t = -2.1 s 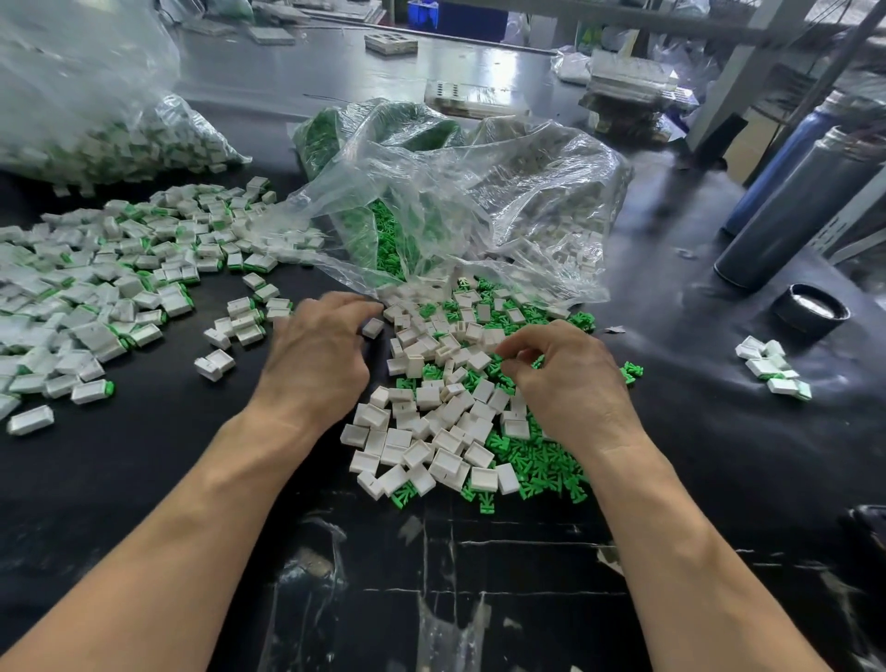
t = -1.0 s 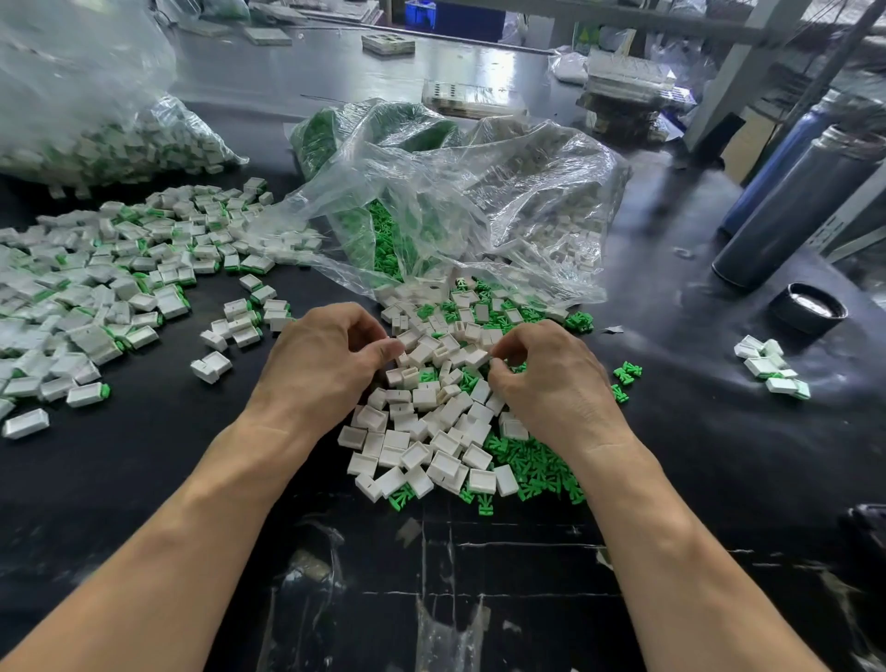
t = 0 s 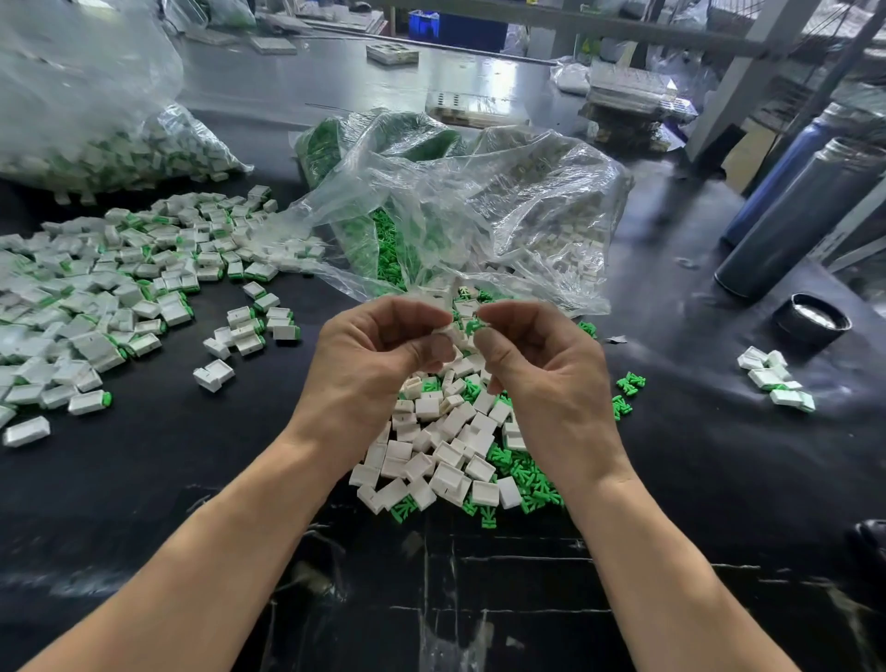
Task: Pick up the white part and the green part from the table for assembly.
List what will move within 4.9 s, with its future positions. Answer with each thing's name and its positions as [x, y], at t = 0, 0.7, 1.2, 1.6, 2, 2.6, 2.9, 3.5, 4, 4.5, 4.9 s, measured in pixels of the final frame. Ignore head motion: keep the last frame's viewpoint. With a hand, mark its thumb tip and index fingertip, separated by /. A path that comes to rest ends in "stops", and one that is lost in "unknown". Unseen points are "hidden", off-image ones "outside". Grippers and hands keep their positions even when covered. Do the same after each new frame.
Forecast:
white plastic housing: [447, 334] [450, 338] [450, 336] [452, 347] [455, 352] [455, 347] [456, 346] [456, 346] [454, 331] [482, 356] [488, 358]
green plastic clip: [473, 327] [461, 335] [460, 336] [459, 346] [461, 352] [462, 346] [464, 343] [468, 336] [471, 330] [501, 353] hidden
left hand: [452, 345]/[448, 323] [457, 349]/[451, 331] [452, 345]/[452, 330] [448, 359]/[457, 346] [449, 365]/[464, 348] [445, 358]/[458, 343] [447, 356]/[461, 345] [451, 357]/[461, 342] [466, 342]/[462, 327] [496, 363]/[495, 349] [505, 367]/[497, 356]
right hand: [476, 334]/[478, 318] [464, 346]/[465, 330] [466, 344]/[466, 336] [467, 352]/[464, 350] [469, 357]/[467, 354] [470, 349]/[469, 342] [473, 351]/[468, 348] [470, 353]/[465, 349] [508, 305]/[498, 372] [502, 307]/[452, 359] [506, 321]/[454, 346]

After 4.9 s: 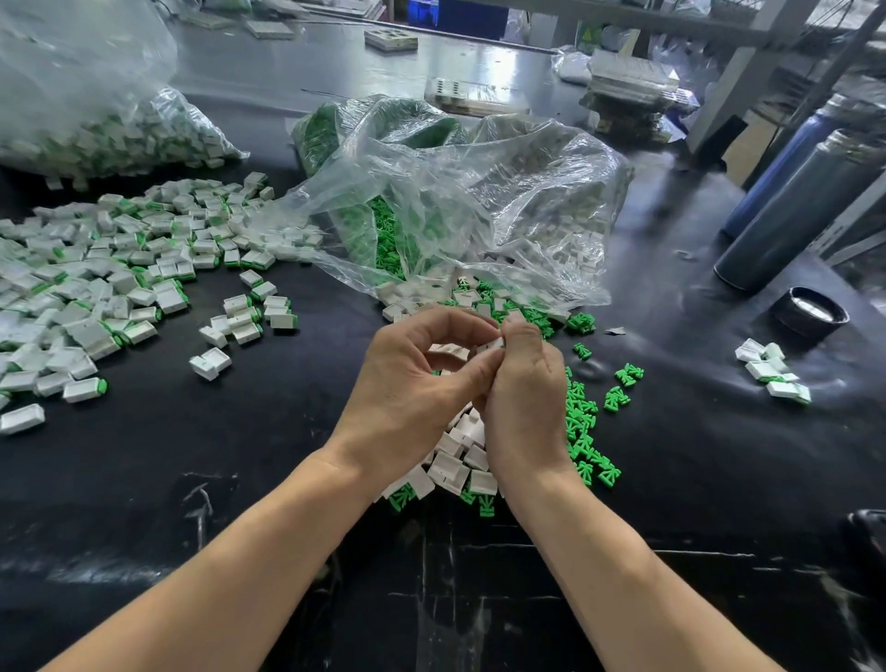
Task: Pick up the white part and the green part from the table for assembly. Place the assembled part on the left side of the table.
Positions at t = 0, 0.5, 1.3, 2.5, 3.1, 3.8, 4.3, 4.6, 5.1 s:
white plastic housing: [489, 346] [481, 341] [454, 332] [295, 320] stops
white plastic housing: hidden hidden hidden [405, 354] [412, 341] [430, 313] [450, 329] stops
green plastic clip: hidden hidden hidden hidden hidden [489, 321] [477, 326] [460, 330] [466, 331]
left hand: [505, 356]/[497, 345] [495, 348]/[492, 338] [456, 339]/[455, 326] [417, 349]/[398, 359] [419, 343]/[407, 347] [432, 307]/[425, 320] [455, 340]/[448, 325] [472, 352]/[455, 333] [457, 350]/[460, 321]
right hand: [506, 310]/[453, 334] [507, 298]/[447, 322] [467, 328]/[464, 331] [510, 351]/[527, 365] [522, 322]/[519, 312] [496, 321]/[489, 311] [487, 325]/[487, 317] [471, 330]/[470, 323] [475, 327]/[477, 322]

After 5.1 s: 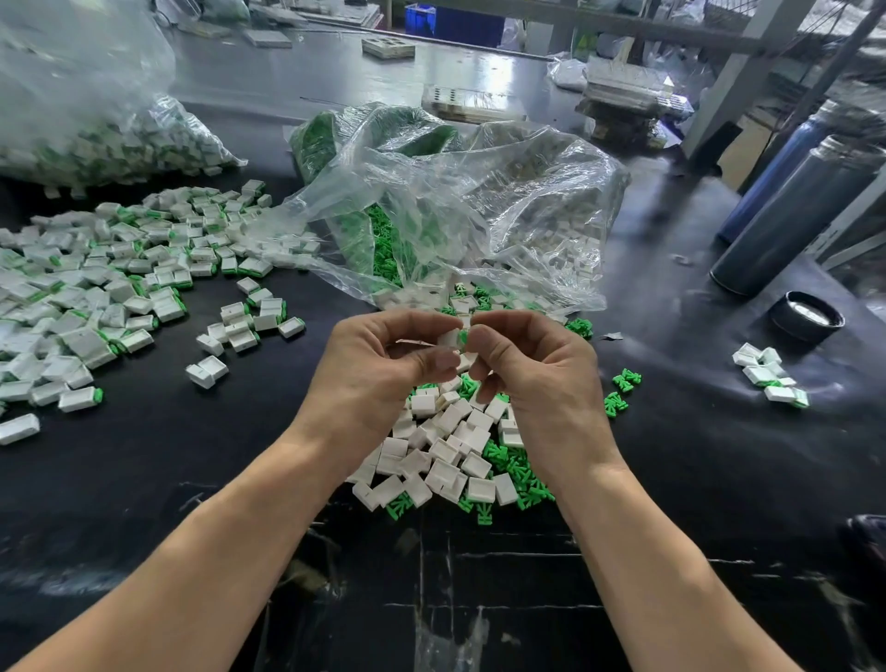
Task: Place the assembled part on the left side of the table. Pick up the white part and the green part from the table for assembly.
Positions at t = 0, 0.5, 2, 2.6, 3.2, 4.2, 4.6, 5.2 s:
white plastic housing: [448, 339] [443, 349] [448, 342] [472, 353] [476, 347] [447, 331] [437, 335] [307, 328]
green plastic clip: [462, 338] [455, 342] [457, 339] [487, 349] [483, 343] [457, 328] [410, 327] [350, 326]
left hand: [454, 357]/[457, 328] [459, 362]/[450, 341] [453, 354]/[455, 341] [488, 363]/[480, 353] [487, 358]/[485, 350] [458, 341]/[454, 332] [443, 345]/[442, 328] [316, 329]/[314, 306]
right hand: [472, 334]/[473, 329] [459, 344]/[461, 340] [461, 353]/[458, 340] [495, 305]/[443, 363] [500, 314]/[445, 363] [490, 304]/[470, 329] [477, 318]/[474, 329] [512, 328]/[511, 345]

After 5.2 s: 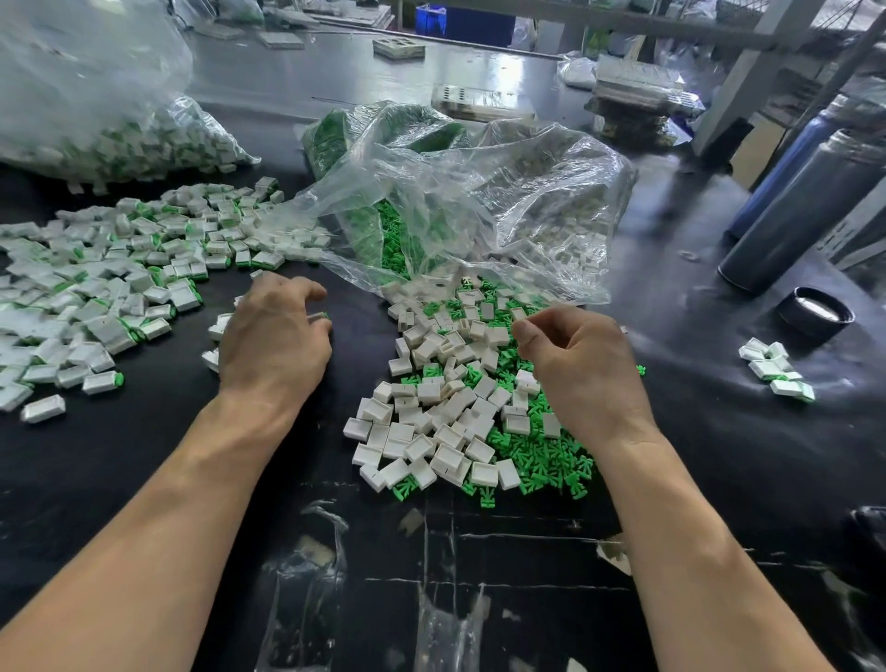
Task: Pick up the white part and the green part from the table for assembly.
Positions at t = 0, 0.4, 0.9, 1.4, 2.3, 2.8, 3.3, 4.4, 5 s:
green plastic clip: [358, 314] [325, 314] stops
white plastic housing: hidden hidden hidden [412, 336] [432, 321] [461, 309] [462, 306] [465, 318] [464, 329]
green plastic clip: hidden hidden hidden hidden [521, 339] [493, 309] [488, 306] [480, 315] [473, 328]
left hand: [326, 319]/[324, 297] [407, 362]/[356, 392] [431, 377]/[404, 369] [423, 337]/[408, 335] [432, 325]/[436, 310] [458, 313]/[452, 303] [468, 322]/[466, 312] [469, 333]/[472, 323] [465, 342]/[468, 327]
right hand: [517, 318]/[515, 335] [544, 375]/[563, 378] [538, 381]/[538, 371] [531, 376]/[538, 367] [523, 336]/[523, 337] [501, 315]/[505, 308] [497, 310]/[502, 302] [484, 323]/[476, 305] [482, 333]/[478, 326]

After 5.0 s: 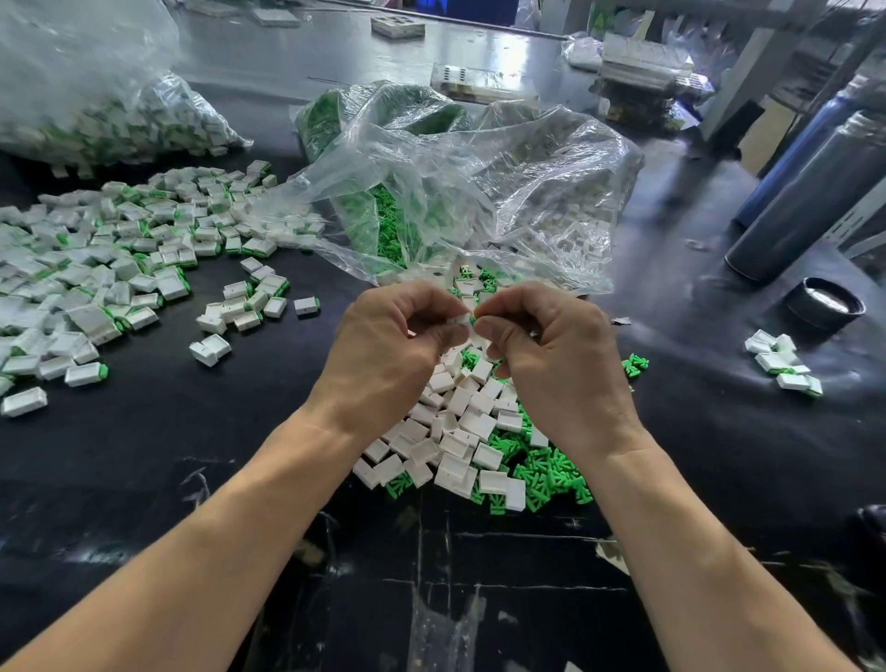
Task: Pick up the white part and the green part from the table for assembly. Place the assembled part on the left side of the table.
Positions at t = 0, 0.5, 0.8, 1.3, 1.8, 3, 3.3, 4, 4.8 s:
white plastic housing: [461, 320] [460, 325] [463, 321] [461, 306] [468, 312] [496, 326] [495, 328] [494, 323] [470, 308]
green plastic clip: [471, 319] [470, 319] [469, 319] [474, 314] [479, 309] [507, 321] [505, 325] [499, 321] hidden
left hand: [462, 333]/[465, 318] [453, 334]/[463, 320] [454, 332]/[466, 316] [462, 321]/[463, 292] [471, 320]/[470, 313] [502, 331]/[499, 323] [500, 336]/[498, 326] [502, 333]/[495, 325] [479, 317]/[473, 308]
right hand: [480, 325]/[476, 317] [479, 329]/[471, 325] [478, 321]/[468, 311] [500, 294]/[480, 308] [500, 289]/[480, 314] [522, 276]/[466, 325] [517, 281]/[468, 329] [520, 281]/[465, 349] [481, 298]/[477, 298]

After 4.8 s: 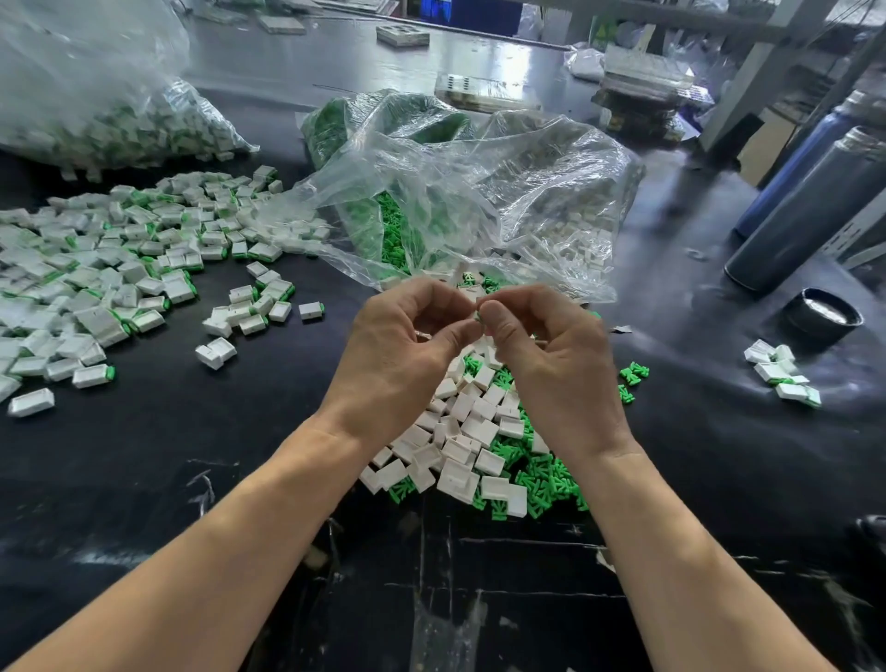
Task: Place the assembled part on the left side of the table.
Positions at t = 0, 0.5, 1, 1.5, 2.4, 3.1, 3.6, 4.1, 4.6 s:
white plastic housing: [475, 316] [410, 319] [353, 322] [302, 324] stops
white plastic housing: hidden hidden hidden hidden [424, 346] [429, 340] [427, 344] [444, 327] [447, 331]
left hand: [483, 325]/[477, 316] [373, 306]/[372, 300] [381, 318]/[369, 326] [412, 359]/[402, 363] [427, 347]/[417, 348] [432, 343]/[421, 341] [425, 346]/[428, 343] [445, 334]/[444, 326] [450, 331]/[449, 322]
right hand: [485, 306]/[481, 306] [510, 300]/[508, 305] [518, 328]/[530, 347] [508, 347]/[507, 343] [495, 354]/[493, 346] [462, 347]/[471, 349] [466, 345]/[476, 344] [462, 329]/[462, 315] [458, 330]/[457, 322]

